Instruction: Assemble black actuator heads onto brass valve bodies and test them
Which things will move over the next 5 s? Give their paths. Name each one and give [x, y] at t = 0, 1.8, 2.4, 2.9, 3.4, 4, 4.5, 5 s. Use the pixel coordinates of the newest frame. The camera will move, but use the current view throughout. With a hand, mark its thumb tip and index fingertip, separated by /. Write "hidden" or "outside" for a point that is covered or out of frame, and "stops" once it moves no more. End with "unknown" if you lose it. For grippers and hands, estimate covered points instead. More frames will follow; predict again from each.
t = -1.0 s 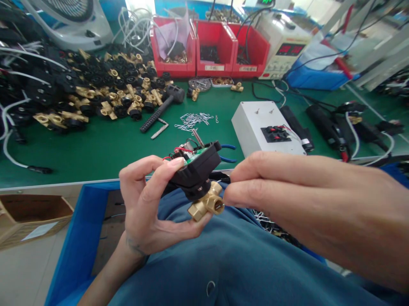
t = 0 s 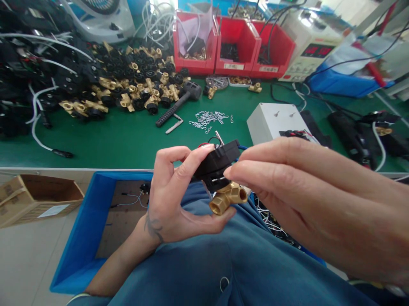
black actuator head with brass valve body: [220, 174] [206, 153] stops
blue-handled pliers: [242, 149] hidden [230, 149] [284, 110] [343, 99] [275, 120] [330, 100] [233, 152]
small metal retaining clip: [219, 178] [207, 149] stops
left hand: [230, 205]/[217, 145] [211, 168]/[202, 138] [211, 169]/[202, 138] [211, 168]/[205, 138] [211, 169]/[206, 139] stops

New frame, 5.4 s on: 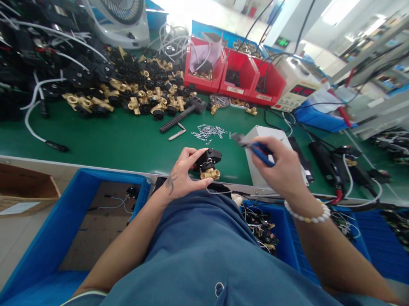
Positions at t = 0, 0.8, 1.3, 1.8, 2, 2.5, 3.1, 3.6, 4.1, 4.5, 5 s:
blue-handled pliers: [254, 149] [286, 130] [228, 166] [255, 149] [228, 166] [226, 163] [227, 162] [266, 148] [259, 158] [232, 167] [262, 154]
left hand: [210, 179]/[209, 150] [211, 179]/[211, 151] [211, 179]/[210, 151] [211, 179]/[210, 150] [212, 179]/[211, 151] [214, 179]/[205, 163] [214, 178]/[207, 165] [213, 178]/[205, 167] stops
right hand: [247, 154]/[243, 148] [260, 143]/[256, 139] [238, 167]/[232, 164] [248, 156]/[242, 150] [237, 170]/[233, 167] [214, 176]/[206, 158] [215, 175]/[209, 162] [244, 154]/[243, 147] [251, 157]/[247, 154] [245, 161]/[238, 160] [251, 157]/[249, 153]

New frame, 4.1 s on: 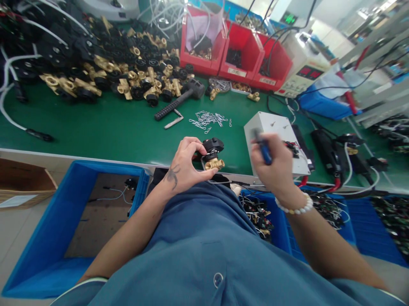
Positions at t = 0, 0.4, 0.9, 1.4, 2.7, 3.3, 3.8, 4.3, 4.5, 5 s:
blue-handled pliers: [263, 146] [234, 157] [266, 143] [264, 146] [272, 135] [232, 158] [270, 142] [231, 156] [251, 144] [228, 157]
right hand: [254, 146]/[250, 142] [247, 151]/[240, 149] [254, 146]/[252, 141] [255, 143]/[251, 137] [258, 140]/[254, 134] [244, 156]/[237, 155] [256, 144]/[250, 138] [245, 153]/[239, 151] [251, 147]/[244, 140] [241, 156]/[234, 150]

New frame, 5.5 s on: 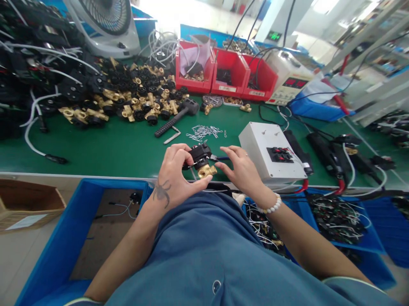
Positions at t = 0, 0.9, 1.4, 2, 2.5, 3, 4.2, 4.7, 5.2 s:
black actuator head with brass valve body: [203, 160] [221, 162] [215, 169] [214, 170] [216, 171] [217, 173] [211, 170] [207, 169] [179, 173]
blue-handled pliers: [219, 159] [228, 162] [237, 165] stops
left hand: [206, 175]/[192, 166] [213, 160]/[205, 142] [232, 170]/[210, 153] [202, 147]/[210, 150] [199, 151]/[213, 153] [197, 153]/[212, 154] [199, 152]/[205, 148] [187, 150]/[207, 149] [183, 154]/[201, 147]
right hand: [214, 162]/[217, 150] [225, 167]/[221, 137] [257, 125]/[264, 123] [266, 115]/[264, 131] [264, 119]/[262, 130] [264, 120]/[262, 130] [267, 123]/[264, 130] [265, 125]/[264, 130] [263, 129]/[262, 130]

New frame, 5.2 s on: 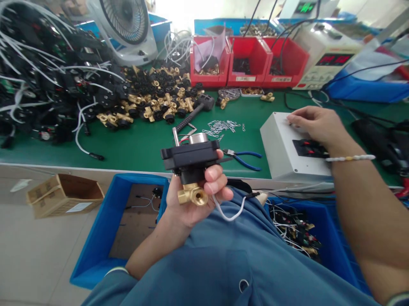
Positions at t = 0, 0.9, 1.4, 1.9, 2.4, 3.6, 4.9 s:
black actuator head with brass valve body: [193, 167] [200, 173] [230, 164] [235, 167] [232, 168] [231, 169] [213, 175]
left hand: [197, 149]/[215, 141] [207, 154]/[231, 158] [220, 157]/[213, 136] [239, 173]/[221, 145] [219, 148]/[227, 150] [217, 151]/[224, 152] [199, 150]/[229, 149]
right hand: [285, 120]/[285, 121] [291, 112]/[286, 118] stops

